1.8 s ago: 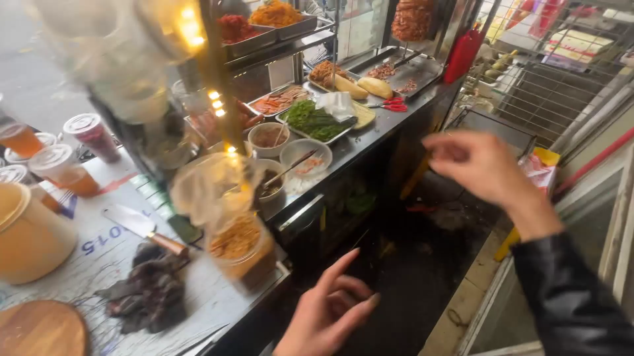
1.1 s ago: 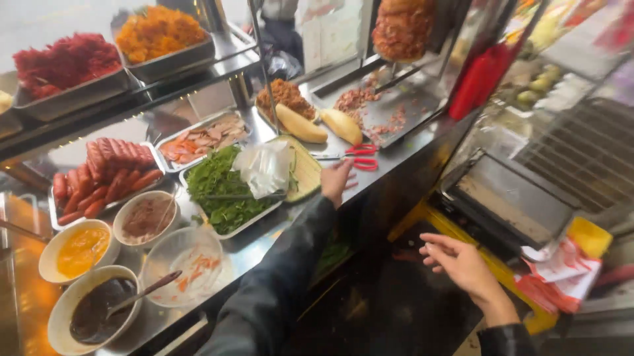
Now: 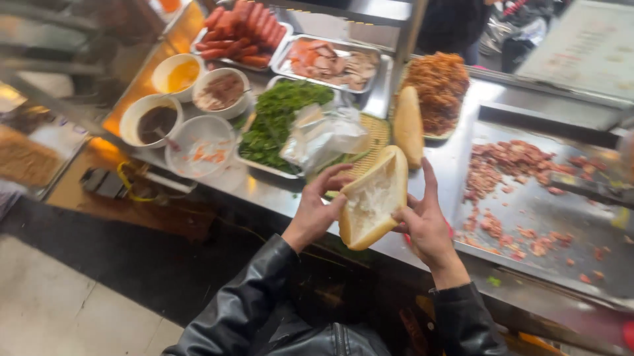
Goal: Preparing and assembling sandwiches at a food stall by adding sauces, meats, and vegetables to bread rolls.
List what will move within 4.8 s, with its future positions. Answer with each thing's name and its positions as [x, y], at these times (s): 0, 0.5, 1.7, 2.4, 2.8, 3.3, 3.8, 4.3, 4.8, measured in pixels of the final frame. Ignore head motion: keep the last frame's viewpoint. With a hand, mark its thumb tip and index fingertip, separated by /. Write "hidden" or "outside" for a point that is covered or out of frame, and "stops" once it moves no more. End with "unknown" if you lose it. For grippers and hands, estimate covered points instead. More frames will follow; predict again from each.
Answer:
split bread roll: [374, 198] [216, 169] [115, 107] [125, 104] [131, 80] [128, 80] [116, 84] [130, 87] [140, 89]
metal butter spoon: hidden hidden [132, 57] [155, 68] [104, 69] [88, 69] [111, 43] stops
left hand: [344, 201]/[352, 161] [180, 177]/[182, 144] [114, 124]/[85, 98] [128, 120]/[98, 94] [141, 103]/[89, 61] [134, 109]/[89, 65] [118, 106]/[80, 69] [131, 103]/[99, 72] [140, 108]/[110, 75]
right hand: [393, 213]/[425, 163] [215, 191]/[218, 131] [169, 60]/[169, 60] [203, 70]/[199, 72] [170, 108]/[153, 94] [154, 104]/[139, 99] [214, 79]/[214, 62] [219, 97]/[221, 98] [237, 84]/[231, 88]

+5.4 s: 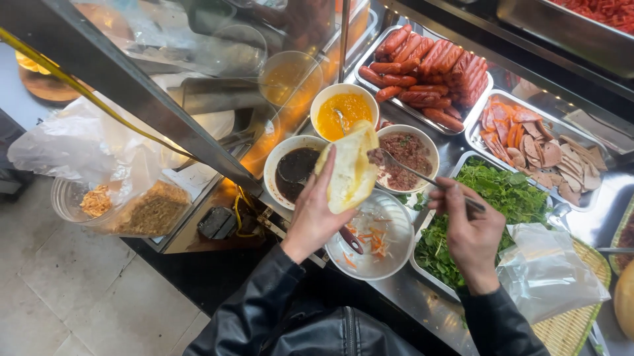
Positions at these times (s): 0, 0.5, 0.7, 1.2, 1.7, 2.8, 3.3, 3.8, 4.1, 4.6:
split bread roll: [351, 168] [367, 161] [359, 163] [344, 148] [341, 175] outside outside outside outside outside
long metal pâté spoon: [421, 177] [415, 167] [405, 162] [390, 232] [437, 181] hidden hidden hidden hidden hidden
left hand: [354, 211]/[331, 145] [361, 214]/[347, 140] [355, 215]/[335, 144] [350, 201]/[318, 135] [339, 234]/[319, 169] outside outside outside outside outside
right hand: [451, 189]/[439, 180] [462, 167]/[448, 164] [431, 158]/[424, 147] [440, 214]/[424, 201] [459, 164]/[445, 168] outside outside unknown

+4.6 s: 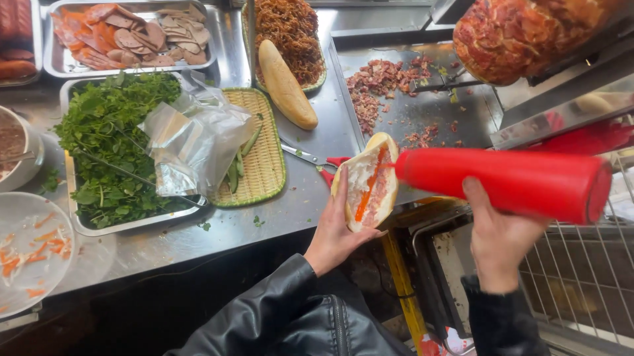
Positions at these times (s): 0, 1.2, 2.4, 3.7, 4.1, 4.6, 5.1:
split bread roll: [369, 183] [341, 129] stops
split bread roll: [286, 85] [294, 81] [147, 323] outside outside outside outside
red squeeze bottle: [500, 182] [513, 163] hidden hidden hidden hidden hidden
left hand: [384, 231]/[343, 164] [317, 107]/[291, 103] outside/[50, 354] outside outside outside outside
right hand: [472, 178]/[529, 160] [510, 174]/[472, 177] [179, 295]/[152, 231] outside outside outside outside

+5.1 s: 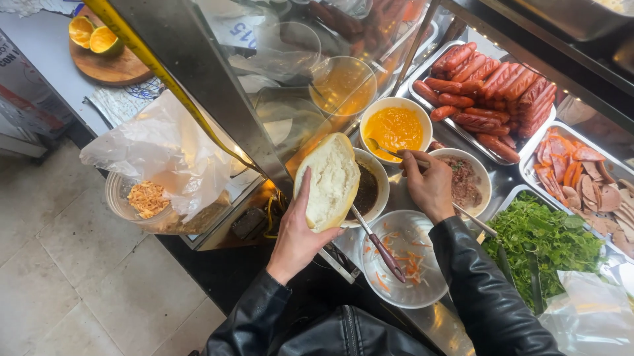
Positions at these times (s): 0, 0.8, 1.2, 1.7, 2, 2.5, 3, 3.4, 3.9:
split bread roll: [329, 183] [361, 169] [349, 165] [347, 172] [352, 178] [377, 189] [374, 196] [383, 199] [419, 184]
metal butter spoon: [389, 151] [385, 205] [366, 204] [391, 137] stops
long metal pâté spoon: [474, 220] [474, 220] [474, 220] [474, 220] [474, 220] [450, 212] [462, 218] [465, 224] [436, 248]
left hand: [343, 231]/[307, 164] [366, 222]/[342, 143] [354, 221]/[330, 141] [359, 228]/[332, 149] [364, 229]/[331, 155] [385, 241]/[355, 163] [386, 247]/[355, 171] [390, 248]/[365, 172] [412, 235]/[403, 156]
right hand: [406, 153]/[400, 152] [434, 228]/[425, 221] [399, 244]/[387, 234] [402, 169]/[405, 147] [463, 209]/[479, 193] [456, 222]/[452, 216] [489, 227]/[475, 221] [494, 236]/[480, 228] [445, 293]/[447, 275]

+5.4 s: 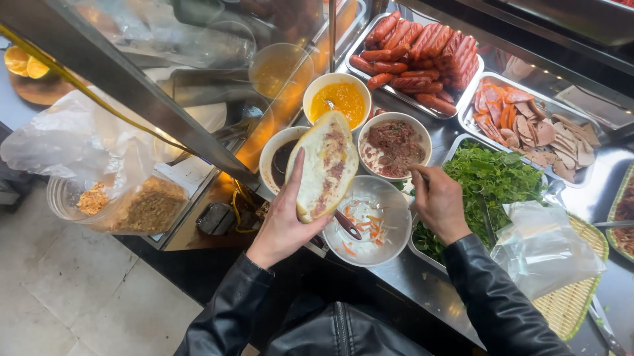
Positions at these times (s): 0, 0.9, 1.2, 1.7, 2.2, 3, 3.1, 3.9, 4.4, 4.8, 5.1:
split bread roll: [326, 166] [338, 164] [336, 156] [314, 175] [404, 214] outside outside outside outside outside outside
long metal pâté spoon: [404, 169] [416, 179] [398, 231] [374, 150] hidden hidden hidden hidden hidden hidden hidden
left hand: [334, 216]/[303, 143] [351, 210]/[317, 143] [345, 203]/[306, 136] [318, 225]/[287, 151] [378, 261]/[377, 187] outside outside outside outside outside outside
right hand: [414, 172]/[410, 169] [443, 192]/[430, 182] [431, 253]/[421, 238] [419, 157]/[411, 151] [506, 236]/[511, 215] outside outside outside outside outside outside

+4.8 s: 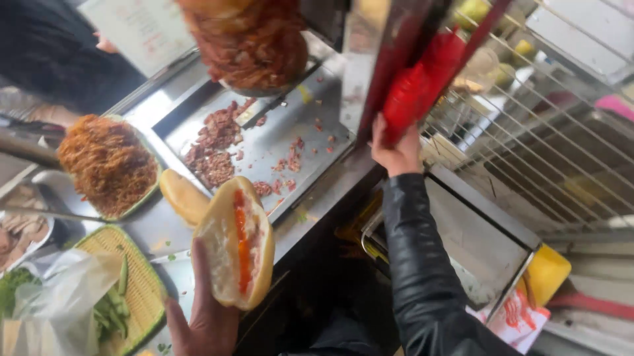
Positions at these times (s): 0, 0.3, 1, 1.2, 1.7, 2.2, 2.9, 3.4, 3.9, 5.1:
split bread roll: [237, 243] [312, 230] [409, 274] [353, 311] outside outside outside outside outside outside
red squeeze bottle: [408, 99] [386, 117] [386, 117] [386, 117] hidden hidden hidden hidden hidden hidden
clear plastic bags: [57, 302] [57, 302] [57, 302] [57, 302] [41, 337] [62, 274] outside stops
metal tongs: [62, 338] [62, 338] [62, 338] [62, 338] [62, 338] [62, 338] [24, 331] outside [24, 329] outside
left hand: [167, 297]/[201, 241] [260, 245]/[305, 214] [413, 262]/[405, 277] [381, 254]/[396, 244] outside outside outside outside outside outside
right hand: [411, 111]/[367, 142] [360, 252]/[350, 254] [313, 241]/[312, 234] [283, 232]/[280, 226] [64, 337]/[62, 276] [78, 270]/[71, 228] outside outside outside outside

